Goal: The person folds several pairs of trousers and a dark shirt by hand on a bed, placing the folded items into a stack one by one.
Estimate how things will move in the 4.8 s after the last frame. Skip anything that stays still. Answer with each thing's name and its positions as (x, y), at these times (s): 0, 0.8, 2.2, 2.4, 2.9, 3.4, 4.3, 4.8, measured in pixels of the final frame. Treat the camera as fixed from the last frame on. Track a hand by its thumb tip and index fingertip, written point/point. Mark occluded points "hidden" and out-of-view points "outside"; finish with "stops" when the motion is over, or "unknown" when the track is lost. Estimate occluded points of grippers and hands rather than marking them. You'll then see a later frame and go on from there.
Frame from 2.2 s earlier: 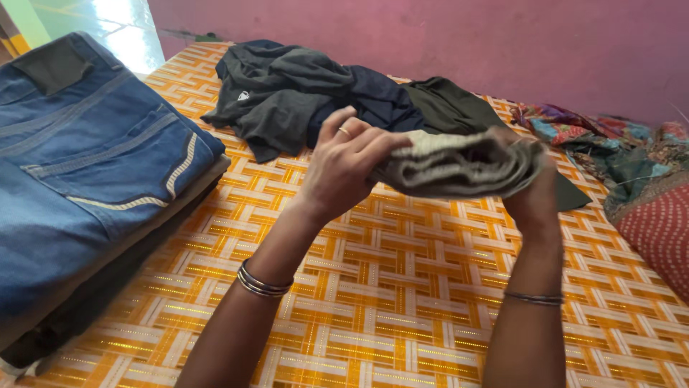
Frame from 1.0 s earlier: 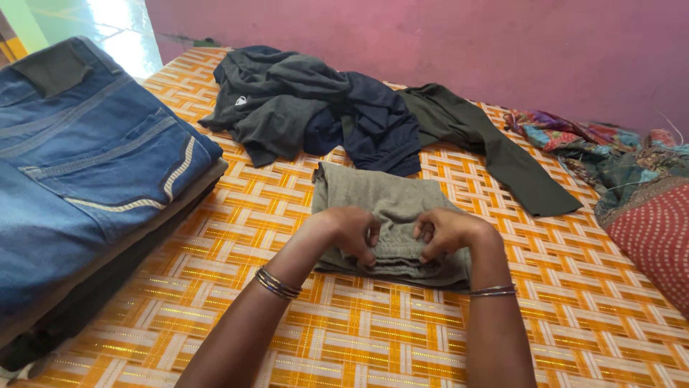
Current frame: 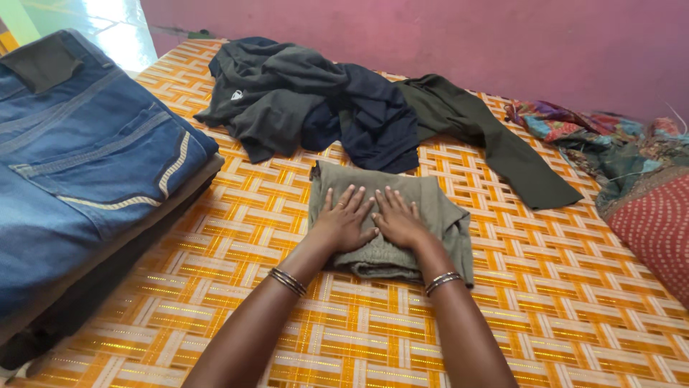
left hand: (379, 228)/(374, 193) (363, 205)/(353, 170) (374, 222)/(368, 195) (373, 222)/(367, 194) (374, 221)/(368, 194) (372, 218)/(366, 190) (366, 190)/(367, 159) (347, 186)/(327, 146)
right hand: (375, 212)/(379, 186) (394, 210)/(418, 189) (394, 209)/(411, 191) (394, 208)/(411, 191) (394, 207)/(411, 190) (395, 205)/(409, 188) (366, 201)/(379, 175) (415, 193)/(442, 165)

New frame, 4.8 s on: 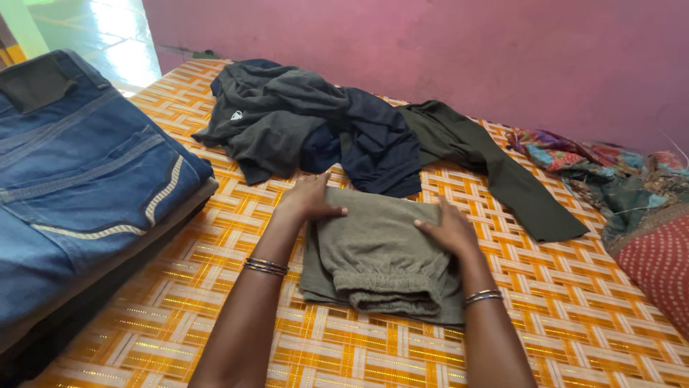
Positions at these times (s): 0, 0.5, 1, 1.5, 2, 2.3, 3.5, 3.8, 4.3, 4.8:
olive-grey sweatpants: (382, 252) (385, 263) (396, 265) (400, 265) (399, 264) (396, 264) (410, 273) (404, 284) (397, 284) (396, 280)
left hand: (347, 215)/(328, 173) (332, 220)/(315, 194) (360, 217)/(342, 200) (405, 298)/(406, 235) (370, 235)/(364, 212) (362, 242)/(360, 227) (385, 225)/(363, 199) (369, 247)/(349, 226) (384, 233)/(352, 212) (376, 234)/(354, 218)
right hand: (418, 224)/(446, 195) (436, 255)/(444, 246) (441, 204)/(454, 175) (411, 227)/(433, 205) (445, 243)/(465, 219) (442, 256)/(449, 229) (444, 245)/(456, 231) (432, 249)/(441, 223) (446, 257)/(461, 240) (436, 264)/(457, 248)

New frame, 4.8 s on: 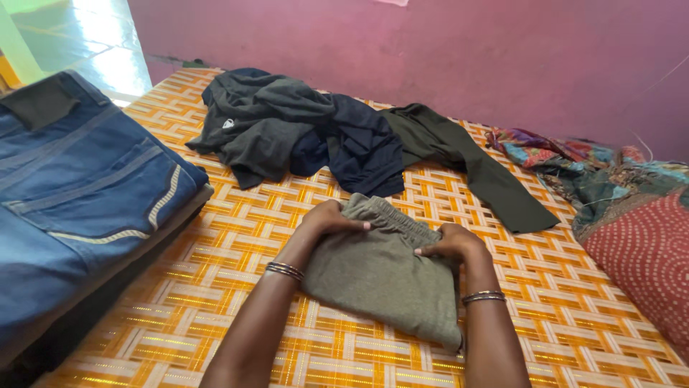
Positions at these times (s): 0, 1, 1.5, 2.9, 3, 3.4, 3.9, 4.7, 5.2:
olive-grey sweatpants: (383, 271) (206, 175) outside (35, 194) stops
navy blue track pants: (364, 145) (364, 145) (364, 145) (364, 145) (364, 145) (363, 141) (493, 210) (561, 261) (403, 251)
left hand: (362, 228)/(342, 214) (85, 156)/(26, 89) outside (316, 188)/(318, 165) (323, 205)/(321, 188) (323, 203)/(322, 186) (354, 215)/(338, 165) (492, 221)/(503, 192) (324, 182)/(354, 201)
right hand: (419, 254)/(439, 239) (341, 121)/(340, 87) (8, 171)/(9, 134) (328, 199)/(332, 182) (336, 192)/(346, 171) (378, 186)/(385, 189) outside/(674, 209) outside (395, 217)/(394, 200)

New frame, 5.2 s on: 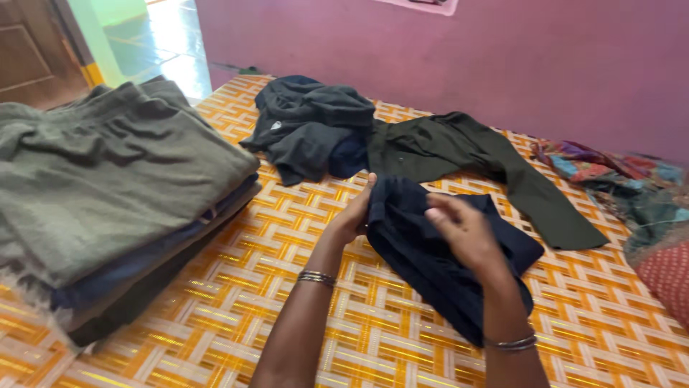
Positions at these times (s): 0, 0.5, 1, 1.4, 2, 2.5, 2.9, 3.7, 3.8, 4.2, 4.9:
navy blue track pants: (444, 253) (446, 247) (445, 254) (411, 252) (430, 226) (430, 245) (432, 259) (428, 226) (427, 221) (429, 228) (428, 221)
left hand: (373, 177)/(399, 198) (367, 190)/(375, 219) (387, 209)/(384, 199) (336, 173)/(329, 165) (317, 140)/(312, 131) (369, 173)/(365, 171) (359, 166)/(358, 156) (361, 143)/(350, 122) (343, 133)/(329, 110) (305, 131)/(300, 117) (346, 156)/(332, 124)
right hand: (440, 212)/(439, 198) (472, 228)/(496, 215) (478, 256)/(501, 244) (490, 226)/(507, 212) (592, 238)/(611, 226) (511, 231)/(524, 213) (498, 275)/(502, 245) (481, 213)/(501, 211) (503, 217)/(524, 214) (575, 228)/(576, 217) (490, 179)/(492, 157)

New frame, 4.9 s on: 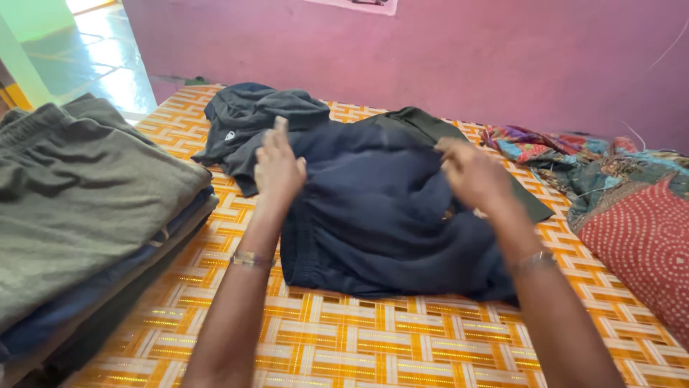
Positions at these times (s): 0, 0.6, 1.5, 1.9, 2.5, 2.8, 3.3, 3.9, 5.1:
navy blue track pants: (393, 216) (394, 219) (363, 239) (364, 234) (362, 227) (364, 227) (365, 232) (371, 231) (376, 245)
left hand: (303, 159)/(285, 129) (297, 277)/(306, 251) (483, 316)/(467, 289) (490, 280)/(483, 271) (488, 247)/(480, 240) (497, 242)/(486, 235) (500, 293)/(499, 281) (491, 302)/(499, 282) (488, 366)/(509, 333)
right hand: (446, 169)/(445, 148) (395, 288)/(393, 274) (532, 292)/(532, 277) (553, 286)/(557, 282) (535, 306)/(546, 276) (607, 261)/(618, 259) (569, 272)/(561, 240) (613, 280)/(601, 262) outside

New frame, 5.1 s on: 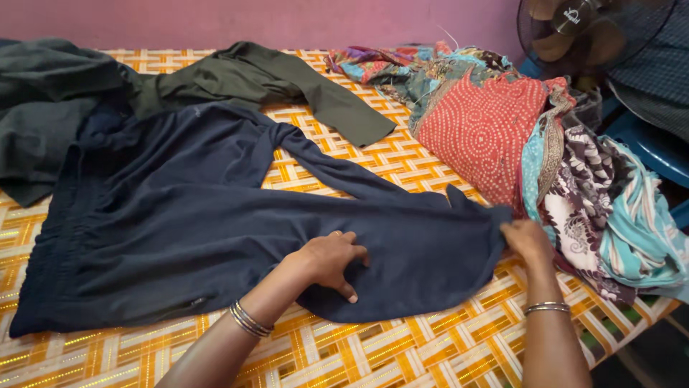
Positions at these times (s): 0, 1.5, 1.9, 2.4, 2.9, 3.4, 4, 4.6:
navy blue track pants: (226, 221) (165, 282) (196, 254) (192, 262) (178, 251) (168, 248) (175, 249) (195, 242)
left hand: (351, 303)/(365, 264) (18, 345)/(13, 314) (7, 229)/outside (211, 174)/(196, 155) (263, 161)/(254, 140) (264, 170)/(268, 142) (277, 203)/(283, 197) (245, 162)/(255, 139)
right hand: (503, 219)/(508, 225) (175, 372)/(175, 352) (180, 358)/(183, 342) (404, 171)/(401, 165) (421, 202)/(423, 199) (465, 170)/(472, 171) (454, 197)/(449, 193) (423, 170)/(425, 152)

